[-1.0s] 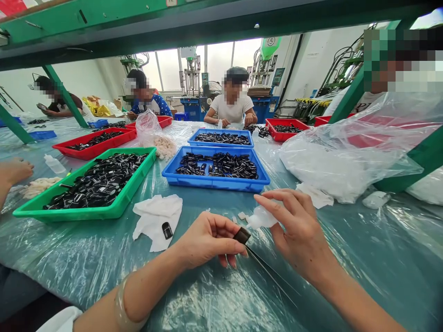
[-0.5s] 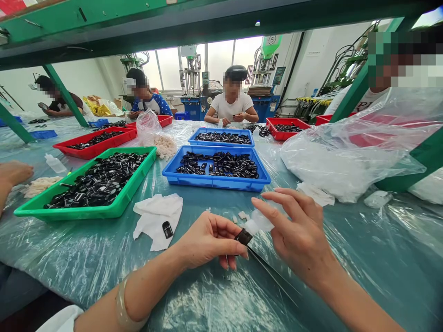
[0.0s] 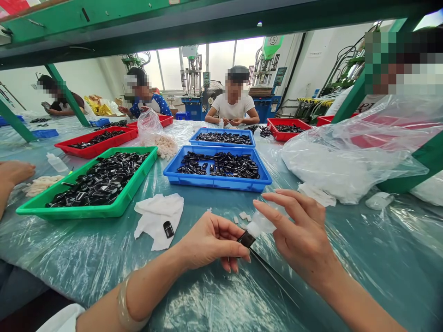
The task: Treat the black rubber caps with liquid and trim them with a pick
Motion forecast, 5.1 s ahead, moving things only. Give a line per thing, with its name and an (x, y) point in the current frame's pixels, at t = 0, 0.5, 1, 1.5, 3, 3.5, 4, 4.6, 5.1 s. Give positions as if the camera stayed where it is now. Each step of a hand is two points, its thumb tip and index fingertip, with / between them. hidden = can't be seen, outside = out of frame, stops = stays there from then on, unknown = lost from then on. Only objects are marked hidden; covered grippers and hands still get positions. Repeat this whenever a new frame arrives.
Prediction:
black rubber cap: (246, 239) (246, 239) (247, 240) (247, 242) (247, 243) (249, 244) (250, 246) stops
left hand: (252, 252)/(253, 250) (252, 251)/(253, 247) (253, 254)/(253, 249) (253, 255)/(254, 250) (253, 257)/(255, 253) (254, 258)/(256, 254) (255, 260)/(257, 256) (257, 262)/(258, 261) (257, 260)/(257, 260)
right hand: (283, 214)/(256, 206) (285, 214)/(257, 208) (283, 214)/(256, 209) stops

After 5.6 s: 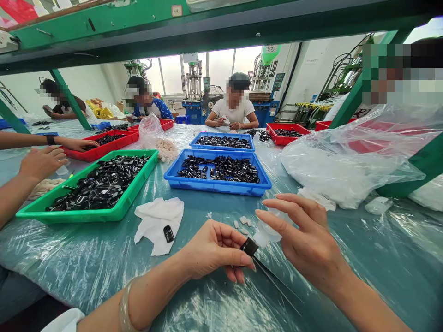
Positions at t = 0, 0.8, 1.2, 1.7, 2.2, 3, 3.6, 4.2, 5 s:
black rubber cap: (250, 247) (251, 252) (248, 249) (246, 246) (234, 229) (241, 235) (244, 240) (242, 243) (237, 231)
small translucent squeeze bottle: (268, 231) (267, 231) (270, 218) (278, 213) stops
left hand: (257, 262)/(256, 257) (259, 266)/(257, 263) (259, 265)/(257, 252) (256, 259)/(254, 248) (231, 208)/(242, 227) (249, 237)/(246, 237) (254, 245)/(252, 245) (252, 249)/(250, 253) (242, 235)/(240, 238)
right hand: (284, 216)/(259, 217) (285, 220)/(257, 215) (274, 216)/(260, 202) (268, 218)/(270, 216) (263, 215)/(261, 207) (252, 221)/(247, 219) (247, 233)/(246, 231) (249, 238)/(244, 246) (245, 234)/(234, 226)

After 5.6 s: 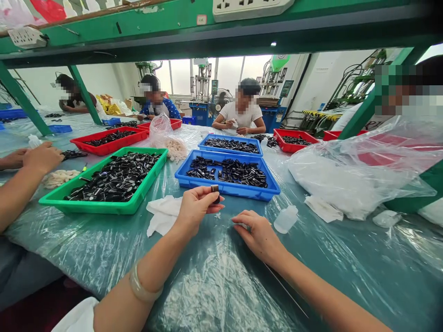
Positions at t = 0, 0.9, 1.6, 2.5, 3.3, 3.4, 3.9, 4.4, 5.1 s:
black rubber cap: (215, 193) (248, 228) (258, 243) (255, 239) stops
left hand: (222, 192)/(221, 194) (258, 236)/(255, 232) (270, 253)/(264, 250) (269, 246)/(262, 245) (265, 247)/(261, 247) (264, 247)/(261, 247) (261, 248)/(260, 247) stops
right hand: (237, 223)/(229, 224) (258, 229)/(256, 232) (264, 235)/(258, 232) (262, 238)/(254, 231) (261, 239)/(253, 231) (261, 239)/(253, 232) (261, 240)/(253, 233) (260, 240)/(255, 234) (262, 241)/(255, 237)

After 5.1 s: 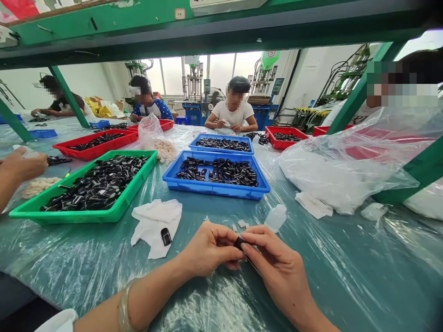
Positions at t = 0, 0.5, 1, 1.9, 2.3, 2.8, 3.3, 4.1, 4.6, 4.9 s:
black rubber cap: (239, 243) (172, 179) hidden hidden hidden hidden hidden hidden hidden hidden
black rubber cap: (166, 237) (166, 237) (166, 237) (178, 225) (224, 217) (224, 226) (230, 231) (242, 256) stops
metal tweezers: (258, 272) (258, 272) (258, 272) (258, 272) (258, 272) (257, 267) (251, 266) (300, 228) (296, 229) (296, 231)
left hand: (247, 254)/(247, 252) (177, 180)/(177, 179) (123, 176)/(119, 174) (183, 223)/(185, 230) (232, 206)/(234, 215) (232, 218)/(234, 226) (238, 238)/(241, 235) (247, 265)/(257, 259) (247, 266)/(258, 259) (248, 266)/(259, 263)
right hand: (247, 245)/(240, 241) (242, 243)/(238, 229) (249, 233)/(242, 224) (247, 236)/(239, 229) (243, 240)/(234, 238) (266, 277)/(271, 282) (271, 272)/(260, 277) (281, 226)/(278, 223) (279, 229)/(274, 225) (276, 232)/(271, 227)

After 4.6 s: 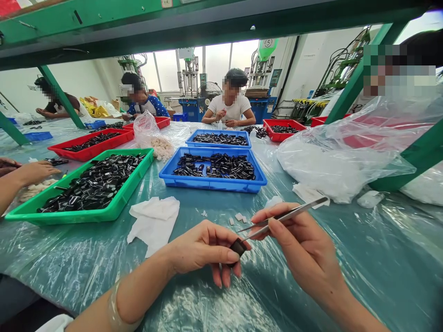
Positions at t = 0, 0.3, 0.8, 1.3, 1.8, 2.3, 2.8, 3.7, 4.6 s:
black rubber cap: (237, 249) (238, 251) (235, 247) (237, 246) (237, 247) (236, 246) (235, 244) (238, 248) (247, 260)
metal tweezers: (283, 218) (283, 219) (300, 238) (302, 223) (305, 214) (261, 239) (262, 237) (292, 212) (284, 220)
left hand: (240, 257)/(252, 250) (241, 258)/(252, 254) (239, 252)/(245, 259) (239, 251)/(250, 249) (242, 254)/(249, 253) (245, 256)/(251, 260) (240, 239)/(245, 248) (241, 231)/(251, 250) (255, 259)/(259, 267)
right hand: (271, 220)/(266, 216) (268, 222)/(263, 218) (266, 240)/(266, 230) (276, 224)/(273, 219) (284, 213)/(282, 210) (239, 234)/(241, 241) (242, 229)/(247, 243) (275, 205)/(269, 219) (270, 210)/(265, 221)

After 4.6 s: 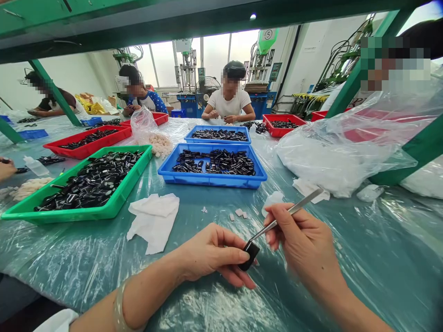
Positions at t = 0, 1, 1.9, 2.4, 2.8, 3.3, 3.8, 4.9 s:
black rubber cap: (248, 255) (246, 254) (246, 254) (247, 255) (247, 255) (249, 260) (245, 249) (242, 241)
metal tweezers: (286, 215) (276, 219) (275, 218) (275, 218) (277, 217) (255, 248) (265, 276) (265, 276)
left hand: (256, 255)/(260, 262) (251, 246)/(255, 262) (251, 247)/(254, 262) (252, 247)/(257, 262) (251, 248)/(257, 262) (253, 267)/(261, 264) (250, 260)/(254, 258) (253, 249)/(255, 249)
right hand: (271, 205)/(266, 216) (262, 208)/(258, 225) (259, 209)/(256, 225) (259, 210)/(257, 225) (263, 207)/(261, 225) (252, 244)/(256, 255) (253, 240)/(238, 243) (251, 241)/(244, 244)

